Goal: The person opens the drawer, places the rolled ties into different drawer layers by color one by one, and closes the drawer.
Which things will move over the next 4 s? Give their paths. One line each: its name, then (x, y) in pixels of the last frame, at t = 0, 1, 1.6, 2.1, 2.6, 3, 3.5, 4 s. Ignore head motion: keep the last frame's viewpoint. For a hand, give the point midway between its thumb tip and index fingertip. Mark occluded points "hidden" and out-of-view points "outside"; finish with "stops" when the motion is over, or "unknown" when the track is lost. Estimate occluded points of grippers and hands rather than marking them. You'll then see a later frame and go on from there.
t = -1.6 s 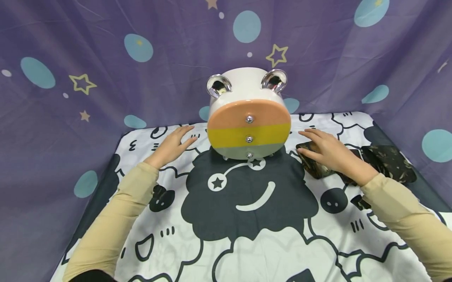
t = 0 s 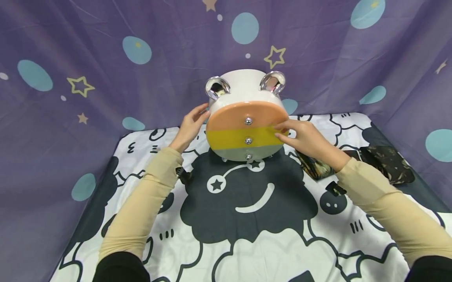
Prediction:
right hand: (271, 133) (252, 126) (246, 122) (243, 121) (242, 123) (242, 124) (244, 128) (244, 134)

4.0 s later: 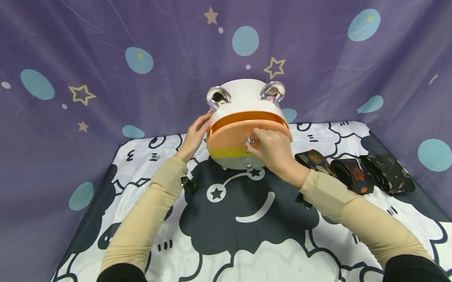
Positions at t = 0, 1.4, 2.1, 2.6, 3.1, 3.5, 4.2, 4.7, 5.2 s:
orange drawer with silver knob: (249, 132) (251, 143) (251, 147) stops
right hand: (245, 142) (249, 161) (250, 167) (250, 171) (248, 173) (248, 173) (253, 175) (268, 184) (281, 187)

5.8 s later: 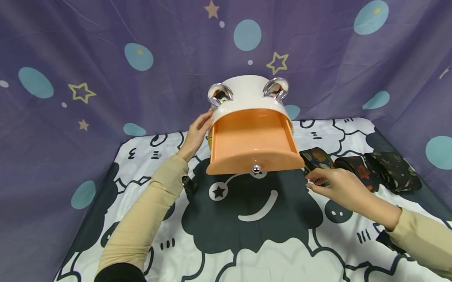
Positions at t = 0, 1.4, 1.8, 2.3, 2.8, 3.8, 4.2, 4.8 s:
right hand: (302, 184) (313, 156) (315, 156) (315, 158) (314, 159) (310, 160) stops

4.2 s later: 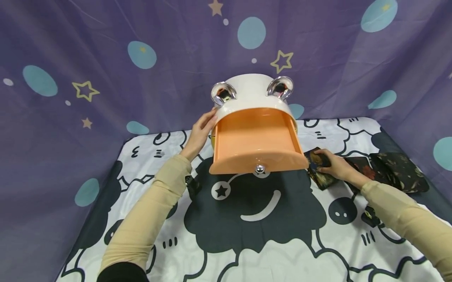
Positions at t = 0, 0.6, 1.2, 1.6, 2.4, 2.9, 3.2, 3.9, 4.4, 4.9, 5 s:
rolled navy tie with gold floral pattern: (321, 168) (322, 169) (322, 167) (323, 165) (327, 160) (330, 153) (332, 146) (332, 133) (320, 126) (301, 125) (297, 124)
right hand: (312, 161) (310, 161) (313, 159) (318, 156) (318, 150) (322, 143) (324, 136) (320, 122) (309, 115) (288, 113) (285, 113)

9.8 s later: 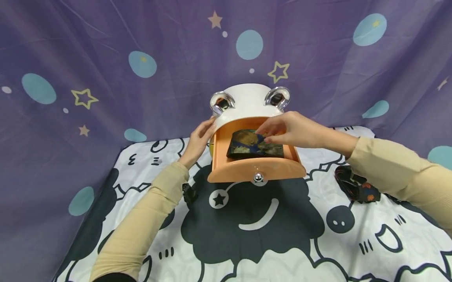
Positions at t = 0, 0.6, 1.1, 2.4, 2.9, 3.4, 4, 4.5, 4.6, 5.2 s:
orange drawer with silver knob: (255, 159) (255, 159) (255, 159) (255, 159) (255, 160) (255, 160) (256, 159) (255, 154) (255, 152) (254, 147)
right hand: (257, 138) (265, 148) (264, 161) (255, 181) (250, 181) (249, 180) (250, 176) (250, 168) (250, 166) (250, 159)

